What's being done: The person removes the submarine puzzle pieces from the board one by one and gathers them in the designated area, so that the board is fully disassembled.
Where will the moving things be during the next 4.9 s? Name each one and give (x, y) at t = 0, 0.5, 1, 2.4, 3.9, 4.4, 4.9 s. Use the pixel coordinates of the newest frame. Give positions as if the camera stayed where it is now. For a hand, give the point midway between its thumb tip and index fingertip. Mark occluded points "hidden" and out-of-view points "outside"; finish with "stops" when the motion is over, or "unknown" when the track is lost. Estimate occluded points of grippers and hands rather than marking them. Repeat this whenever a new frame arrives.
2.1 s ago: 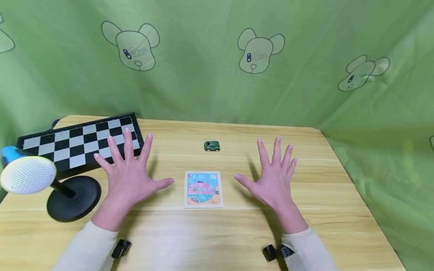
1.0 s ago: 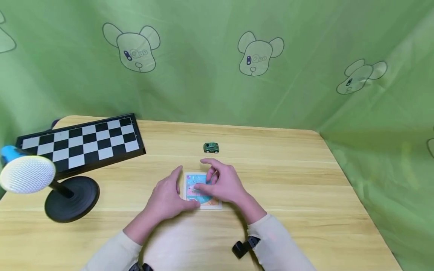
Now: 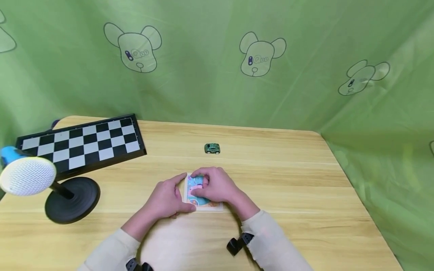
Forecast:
blue corner puzzle piece with pink marks: (194, 181) (194, 180) (194, 180) (201, 180) (230, 178) stops
right hand: (202, 184) (203, 182) (204, 182) (213, 181) (243, 178) (242, 177) (223, 180)

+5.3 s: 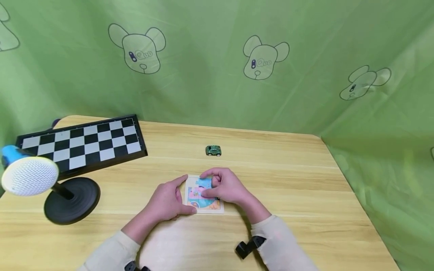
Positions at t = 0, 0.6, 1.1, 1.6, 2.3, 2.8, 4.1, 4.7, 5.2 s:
blue edge puzzle piece: (205, 183) (203, 183) (203, 184) (202, 182) (202, 184) (213, 181) (247, 180) stops
right hand: (212, 185) (208, 188) (208, 188) (216, 183) (216, 185) (228, 183) (259, 181) (259, 181) (250, 181)

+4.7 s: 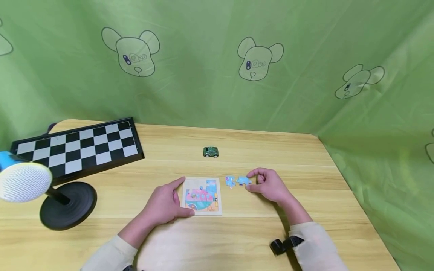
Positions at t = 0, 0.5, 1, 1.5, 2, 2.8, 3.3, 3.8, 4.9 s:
blue corner puzzle piece with pale patch: (212, 184) (212, 184) (212, 184) (212, 184) (212, 186) (209, 185) (210, 184) (219, 179) (246, 178)
right hand: (257, 182) (248, 181) (229, 186) (219, 192) (219, 192) (221, 186) (222, 185) (231, 181) (258, 179)

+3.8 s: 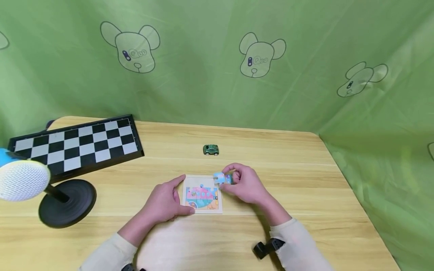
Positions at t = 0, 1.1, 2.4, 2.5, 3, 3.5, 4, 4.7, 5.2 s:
blue corner puzzle piece with pale patch: (220, 178) (247, 177) (259, 181) stops
right hand: (232, 180) (259, 178) (269, 182) (269, 182) (257, 179) (239, 179) (223, 181) (207, 187) (203, 189)

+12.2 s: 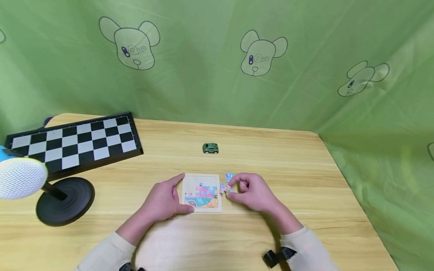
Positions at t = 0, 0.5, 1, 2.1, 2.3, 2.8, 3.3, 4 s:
right hand: (239, 190) (245, 192) (244, 191) (217, 191) (212, 191) stops

